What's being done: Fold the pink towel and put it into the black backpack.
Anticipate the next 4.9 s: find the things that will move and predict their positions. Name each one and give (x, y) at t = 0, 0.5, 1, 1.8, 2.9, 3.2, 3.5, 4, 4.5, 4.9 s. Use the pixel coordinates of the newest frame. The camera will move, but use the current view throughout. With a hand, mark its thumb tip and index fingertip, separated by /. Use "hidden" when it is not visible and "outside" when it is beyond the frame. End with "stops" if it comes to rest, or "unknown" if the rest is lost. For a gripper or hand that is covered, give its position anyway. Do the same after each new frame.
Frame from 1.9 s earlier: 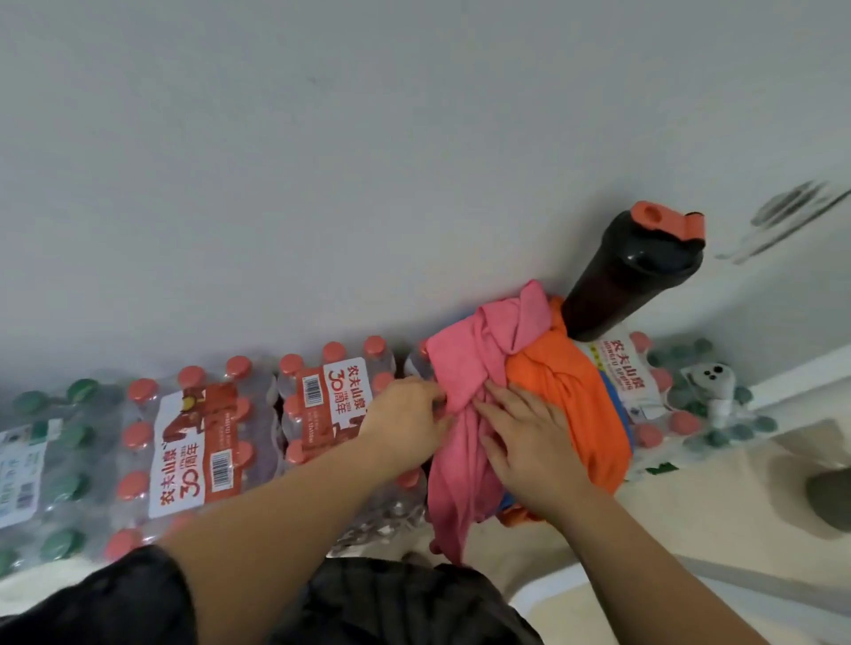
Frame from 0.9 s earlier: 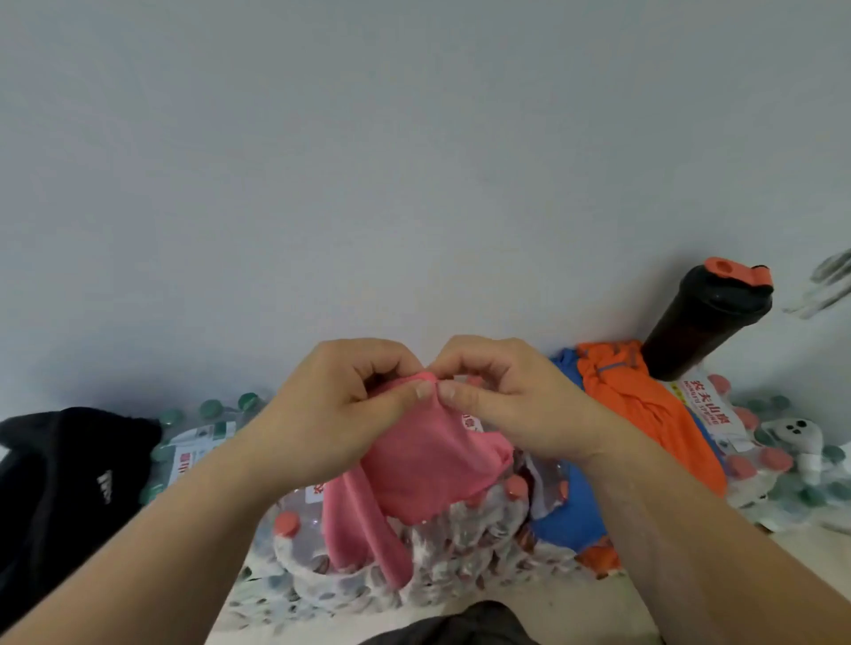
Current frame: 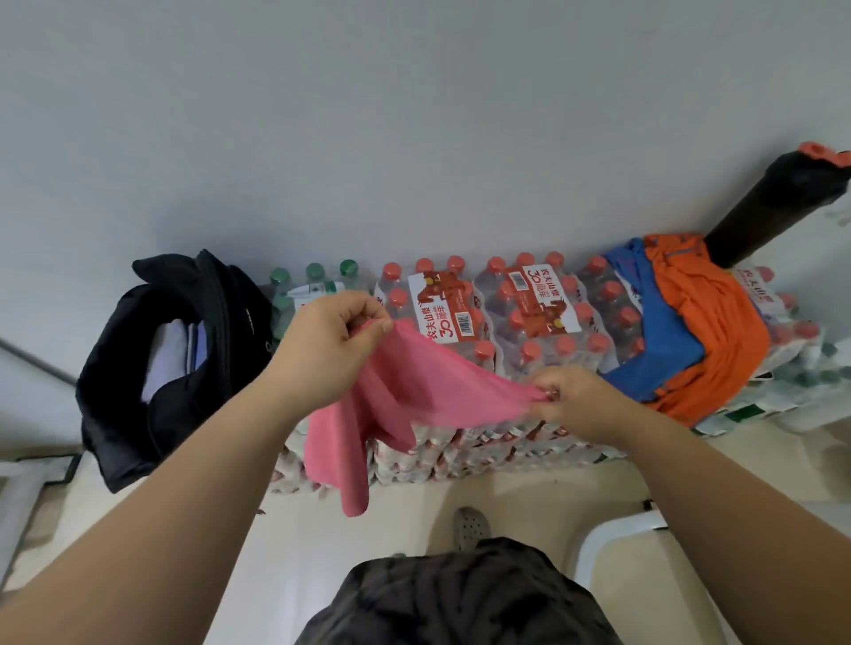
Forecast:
pink towel: (406, 392) (478, 399) (509, 319) (486, 311) (486, 306) (488, 301) (493, 303) (475, 305) (450, 299) (403, 319)
left hand: (385, 322)/(384, 334) (399, 377)/(368, 393) (421, 251)/(406, 263) (462, 301)/(426, 265) (346, 350)/(342, 357) (337, 311)/(334, 312) (370, 347)/(367, 342) (355, 352)/(351, 348) (328, 332)/(329, 333) (280, 318)/(282, 329)
right hand: (520, 411)/(538, 416) (599, 345)/(579, 348) (607, 231)/(606, 255) (513, 297)/(527, 264) (418, 344)/(407, 303) (422, 334)/(407, 302) (421, 315)/(408, 299) (365, 345)/(347, 322) (350, 268)/(342, 266) (317, 244)/(307, 225)

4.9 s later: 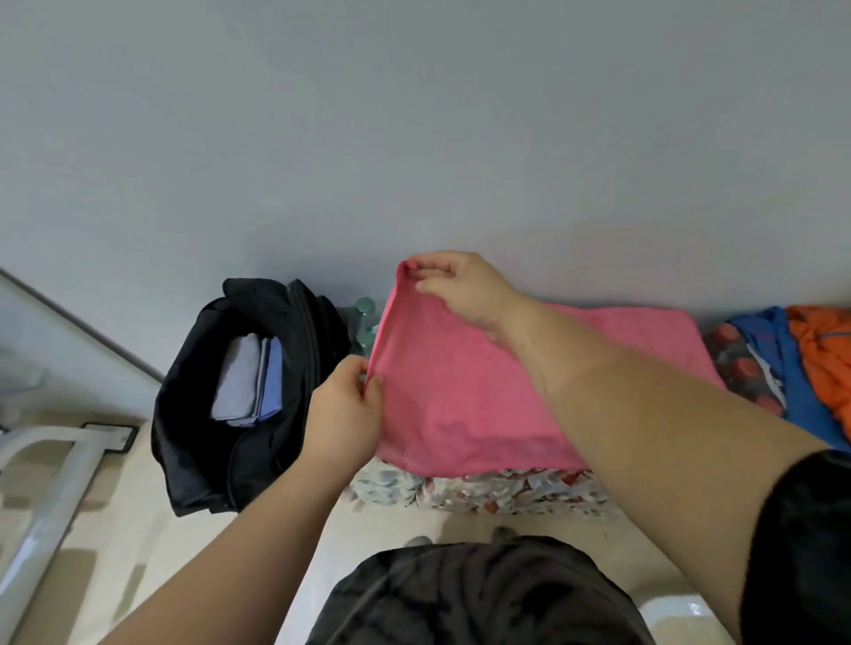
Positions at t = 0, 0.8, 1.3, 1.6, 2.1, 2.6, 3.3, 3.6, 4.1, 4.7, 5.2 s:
pink towel: (512, 392) (604, 378) (618, 372) (642, 364) (638, 379) (649, 373) (644, 399) (648, 412) (652, 416) (636, 476) (571, 540)
left hand: (375, 373)/(377, 387) (584, 395)/(588, 361) (675, 416)/(669, 389) (695, 419)/(692, 377) (724, 411)/(717, 385) (741, 419)/(740, 395) (621, 446)/(585, 414) (572, 390)/(563, 354) (566, 374)/(565, 380) (514, 450)/(517, 447) (446, 482)/(435, 488)
right hand: (422, 292)/(412, 267) (566, 278)/(573, 261) (641, 337)/(626, 307) (674, 316)/(651, 281) (695, 343)/(677, 313) (691, 346)/(689, 315) (677, 434)/(669, 378) (709, 375)/(703, 359) (707, 361)/(712, 358) (737, 437)/(746, 428) (726, 516)/(740, 520)

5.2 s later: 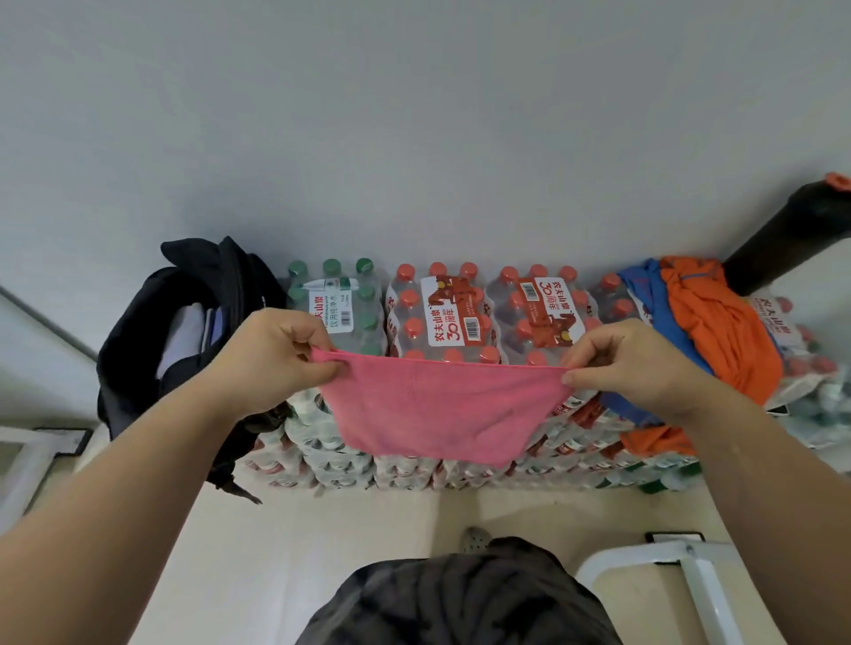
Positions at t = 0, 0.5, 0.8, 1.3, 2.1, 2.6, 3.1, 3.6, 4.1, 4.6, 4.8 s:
pink towel: (439, 406) (418, 415) (463, 366) (487, 325) (503, 295) (496, 308) (491, 312) (494, 311) (490, 313) (483, 312) (485, 307)
left hand: (340, 369)/(327, 369) (328, 403)/(330, 390) (357, 332)/(353, 327) (415, 269)/(418, 268) (424, 307)/(433, 293) (435, 331)/(419, 340) (469, 317)/(448, 280) (432, 307)/(411, 282) (433, 315)/(430, 295) (436, 319)/(431, 288) (434, 311)/(434, 277)
right hand: (561, 382)/(566, 379) (533, 406)/(522, 398) (579, 328)/(579, 328) (560, 278)/(560, 272) (581, 302)/(582, 294) (562, 327)/(575, 332) (510, 310)/(522, 276) (507, 306)/(523, 269) (497, 313)/(501, 280) (469, 313)/(492, 283) (469, 309)/(492, 283)

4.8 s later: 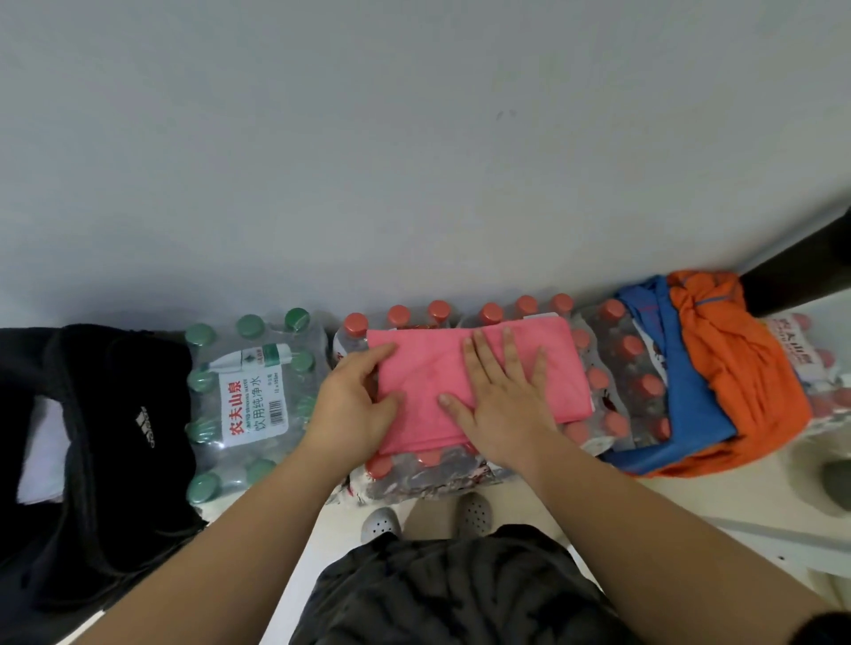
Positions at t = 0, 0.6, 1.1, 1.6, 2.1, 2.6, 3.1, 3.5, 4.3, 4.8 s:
pink towel: (465, 382) (553, 369) (555, 366) (553, 365) (543, 373) (553, 377) (570, 387) (565, 392) (570, 350) (579, 348)
left hand: (398, 395)/(394, 345) (543, 370)/(554, 309) (557, 366)/(559, 333) (611, 361)/(560, 314) (515, 374)/(476, 340) (527, 385)/(486, 333) (556, 381)/(530, 319) (543, 381)/(538, 360) (568, 396)/(536, 340) (569, 341)/(543, 302)
right hand: (444, 389)/(471, 335) (596, 359)/(569, 333) (600, 339)/(565, 343) (621, 342)/(587, 337) (558, 356)/(533, 322) (581, 374)/(562, 333) (582, 365)/(567, 300) (587, 389)/(569, 346) (609, 389)/(581, 342) (609, 372)/(583, 333)

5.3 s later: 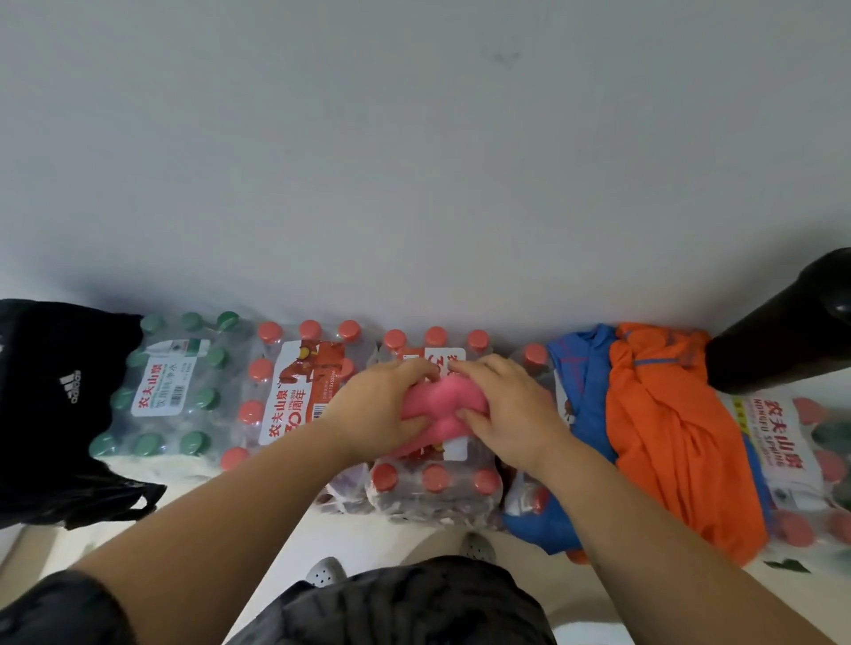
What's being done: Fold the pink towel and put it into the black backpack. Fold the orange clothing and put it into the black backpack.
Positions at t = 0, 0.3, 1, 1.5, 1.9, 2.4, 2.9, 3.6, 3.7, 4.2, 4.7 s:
pink towel: (437, 406) (339, 442) outside outside (34, 391) (90, 379) (109, 381) (57, 380) stops
black backpack: (56, 410) (56, 410) (56, 410) (90, 411) (102, 416) (93, 416) (93, 416) (88, 406) stops
left hand: (426, 416)/(437, 372) (339, 437)/(356, 379) outside outside (39, 402)/(44, 361) (86, 393)/(99, 357) (111, 396)/(123, 356) outside outside (255, 506)/(287, 436) (504, 453)/(525, 400)
right hand: (456, 410)/(451, 357) (374, 415)/(366, 351) outside outside/(8, 336) (49, 398)/(43, 328) (40, 393)/(44, 326) (36, 403)/(35, 330) outside/(14, 373) (40, 457)/(63, 387) (342, 551)/(372, 490) (576, 525)/(619, 488)

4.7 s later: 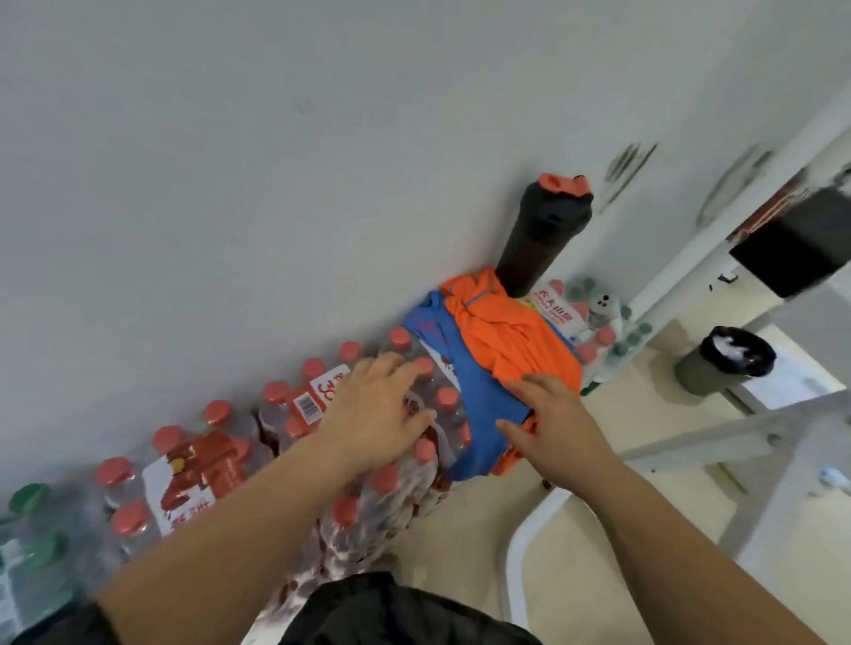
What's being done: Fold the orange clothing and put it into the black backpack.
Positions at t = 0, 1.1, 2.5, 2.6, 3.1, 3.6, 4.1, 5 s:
orange shirt with blue seams: (516, 343) (499, 368) (356, 566) (336, 572) (306, 608) (370, 526) (347, 563) (255, 605)
left hand: (431, 411)/(418, 368) (490, 306)/(494, 290) (142, 638)/(153, 617) (90, 619)/(87, 634) (183, 538)/(190, 550) (319, 635)/(321, 585) (193, 579)/(185, 618) outside
right hand: (498, 427)/(506, 387) (532, 316)/(527, 319) (341, 529)/(314, 552) (325, 571)/(296, 580) (245, 596)/(232, 610) (353, 529)/(326, 529) (442, 528)/(432, 500) (274, 601)/(325, 576)

